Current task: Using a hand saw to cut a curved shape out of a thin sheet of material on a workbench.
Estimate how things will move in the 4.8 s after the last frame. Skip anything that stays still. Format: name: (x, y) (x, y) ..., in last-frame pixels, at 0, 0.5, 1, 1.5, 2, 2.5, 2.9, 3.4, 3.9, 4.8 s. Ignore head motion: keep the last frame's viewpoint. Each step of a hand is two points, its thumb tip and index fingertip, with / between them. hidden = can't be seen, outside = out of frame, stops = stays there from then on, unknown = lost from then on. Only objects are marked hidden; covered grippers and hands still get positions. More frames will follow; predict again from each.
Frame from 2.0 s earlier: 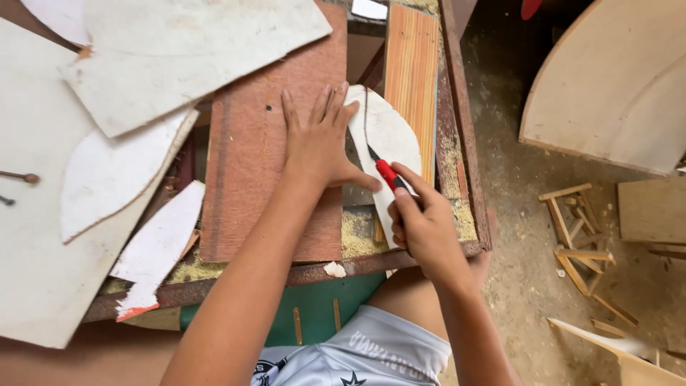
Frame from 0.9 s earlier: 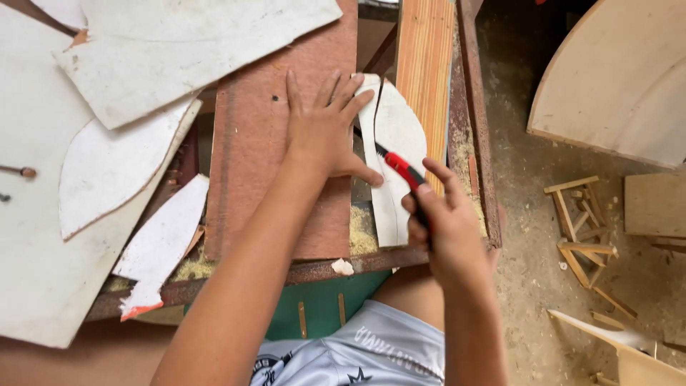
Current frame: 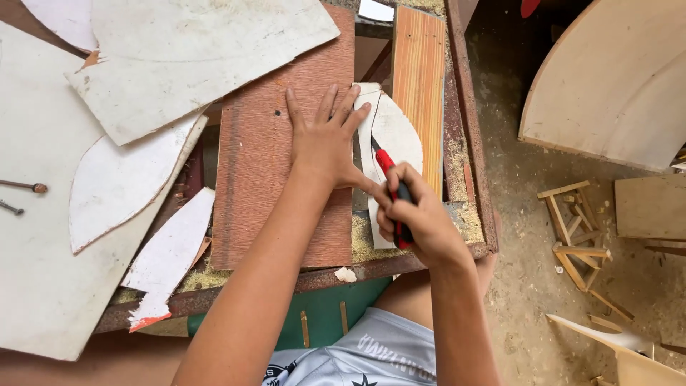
red and black hand saw: (384, 161) (407, 132) (426, 173) (432, 186) (488, 178) (628, 169) (557, 190) (490, 241) (449, 258) (465, 275)
white curved sheet piece with saw cut: (392, 145) (393, 150) (416, 155) (415, 174) (431, 205) (416, 208) (381, 149) (388, 149) stops
left hand: (380, 191)/(369, 107) (380, 184)/(366, 105) (390, 120)/(360, 55) (379, 107)/(381, 109) (404, 137)/(403, 144) (388, 143)/(389, 154) (338, 76)/(333, 85) (369, 217)/(366, 120) (394, 200)/(363, 107) (388, 195)/(376, 117)
right hand: (383, 211)/(390, 187) (433, 163)/(442, 144) (441, 242)/(453, 221) (465, 250)/(475, 227) (544, 246)/(549, 227) (615, 284)/(637, 268) (544, 289)/(557, 219) (497, 314)/(495, 243) (463, 327)/(467, 260) (495, 337)/(487, 278)

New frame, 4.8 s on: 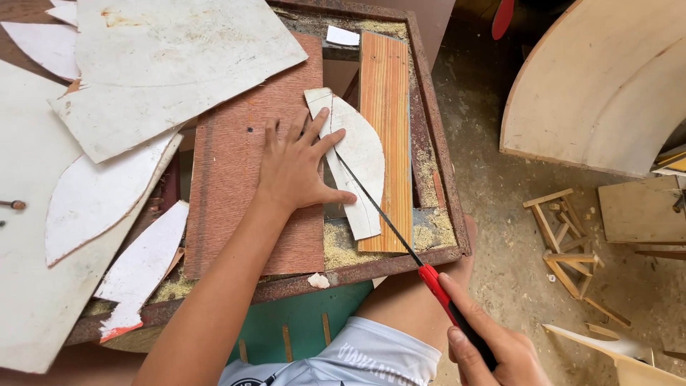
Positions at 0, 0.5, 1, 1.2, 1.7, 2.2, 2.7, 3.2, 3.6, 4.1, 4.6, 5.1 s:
red and black hand saw: (427, 273) (429, 251) (415, 238) (406, 227) (352, 172) (350, 170) (377, 214) (384, 218) (406, 222) (411, 224) (397, 225) (416, 197)
white curved sheet piece with saw cut: (354, 155) (357, 155) (354, 155) (353, 155) (355, 149) (357, 153) (389, 170) (394, 184) (407, 194) (410, 199) (400, 199) (397, 155)
left hand: (357, 203)/(343, 131) (358, 203)/(345, 129) (357, 204)/(344, 131) (356, 204)/(344, 131) (358, 202)/(341, 136) (357, 202)/(348, 134) (352, 101)/(340, 101) (367, 103)/(364, 114) (418, 110)/(406, 125) (444, 103)/(431, 117) (449, 126)/(435, 132) (370, 206)/(332, 190)
right hand: (456, 332)/(447, 275) (461, 307)/(434, 239) (442, 286)/(420, 230) (429, 267)/(412, 220) (361, 196)/(353, 164) (361, 194)/(354, 163) (380, 254)/(388, 222) (406, 258)/(397, 231) (451, 255)/(436, 249) (460, 255)/(442, 246) (442, 258)/(425, 249) (450, 233)/(424, 212)

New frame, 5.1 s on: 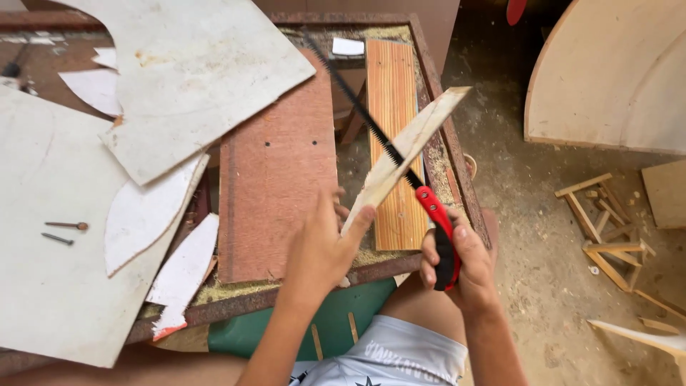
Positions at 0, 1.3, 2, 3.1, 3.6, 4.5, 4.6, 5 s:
red and black hand saw: (424, 195) (486, 188) (490, 211) (442, 257) (455, 258) (449, 257) (448, 254) (445, 241)
white curved sheet piece with saw cut: (400, 157) (366, 165) (357, 166) (364, 150) stops
left hand: (376, 206)/(343, 194) (348, 189)/(350, 193) (361, 192)/(362, 201) (370, 197)/(351, 119) (368, 201)/(349, 126) (369, 202)/(353, 128) stops
right hand: (461, 227)/(435, 208) (486, 218)/(489, 225) (491, 244)/(495, 250) (471, 295)/(467, 268) (488, 292)/(482, 263) (481, 295)/(475, 265) (480, 290)/(474, 259) (475, 273)/(467, 245)

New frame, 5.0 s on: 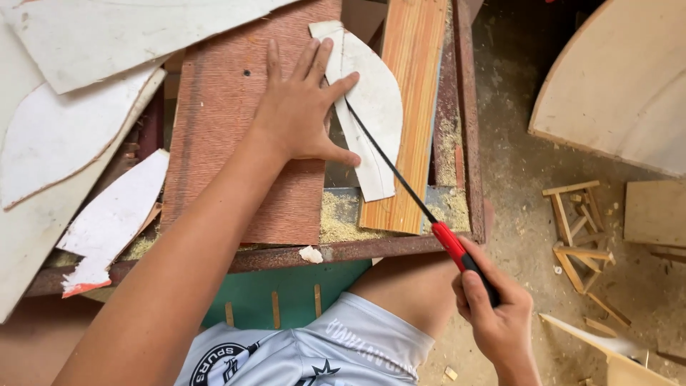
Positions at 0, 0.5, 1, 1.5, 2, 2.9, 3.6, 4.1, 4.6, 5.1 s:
red and black hand saw: (441, 231) (432, 221) (399, 176) (416, 214) (440, 195) (473, 187) (447, 178) (442, 202) (426, 211) (433, 213)
white curved sheet piece with saw cut: (367, 106) (369, 108) (368, 106) (406, 111) (407, 110) (367, 112) (369, 99) (366, 94) (364, 84) (364, 91)
left hand: (363, 168)/(360, 74) (363, 171)/(361, 75) (365, 169)/(361, 73) (376, 133)/(367, 140) (376, 133)/(373, 154) (352, 137)/(354, 143) (353, 120)/(353, 130) (379, 115)/(330, 48) (394, 155)/(376, 51) (349, 38)/outside
right hand: (468, 274)/(465, 240) (462, 268)/(457, 230) (422, 210)/(416, 179) (432, 265)/(424, 239) (463, 244)/(473, 207) (454, 228)/(459, 219) (433, 220)/(433, 215) (433, 250)/(434, 234) (420, 258)/(423, 242) (427, 261)/(429, 245)

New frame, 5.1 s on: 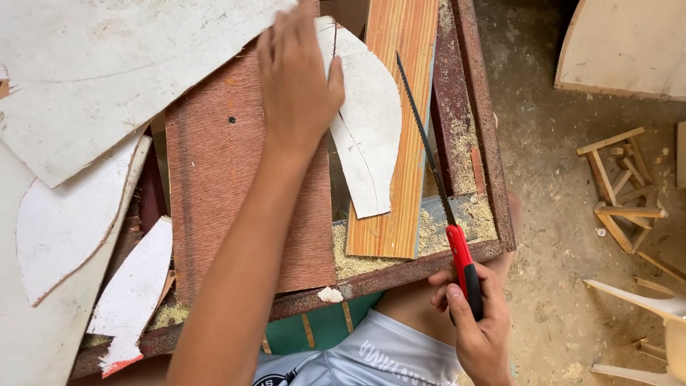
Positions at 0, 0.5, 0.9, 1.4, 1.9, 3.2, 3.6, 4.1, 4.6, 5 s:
red and black hand saw: (454, 234) (463, 240) (466, 246) (469, 266) (441, 259) (408, 229) (400, 212) (385, 204) (426, 244) (392, 189)
white curved sheet piece with saw cut: (362, 113) (363, 114) (365, 111) (357, 99) (359, 104) (366, 113) (363, 115) (363, 117) (362, 112) (364, 109)
left hand: (336, 57)/outside (329, 52)/(324, 16) (326, 36)/(320, 32) (360, 154)/(323, 60) (367, 172)/(320, 62) (364, 182)/(330, 65) (366, 183)/(329, 66) (366, 186)/(332, 67) stops
right hand: (454, 288)/(454, 268) (462, 294)/(462, 275) (470, 302)/(471, 278) (491, 332)/(496, 280) (460, 313)/(470, 274) (427, 299)/(430, 243) (420, 286)/(425, 223) (400, 263)/(400, 212) (452, 316)/(452, 251) (416, 250)/(418, 194)

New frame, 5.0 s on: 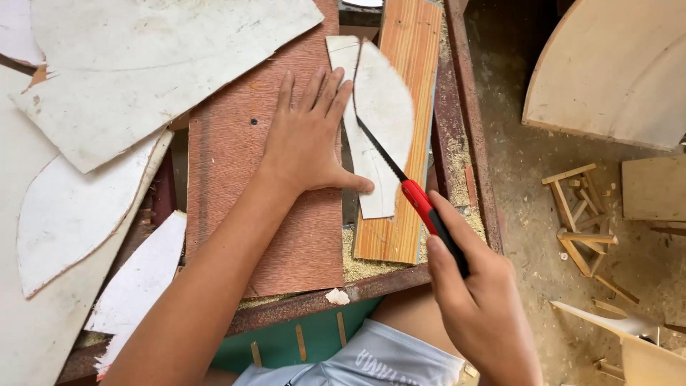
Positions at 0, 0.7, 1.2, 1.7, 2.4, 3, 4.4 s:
red and black hand saw: (411, 190) (379, 148) (419, 196) (414, 207) (407, 196) (395, 180) (422, 206)
right hand: (434, 244)/(433, 196) (392, 179)/(397, 149) (450, 257)/(442, 202) (441, 265)/(437, 214) (431, 258)/(429, 204) (411, 238)/(420, 202) (449, 283)/(451, 219)

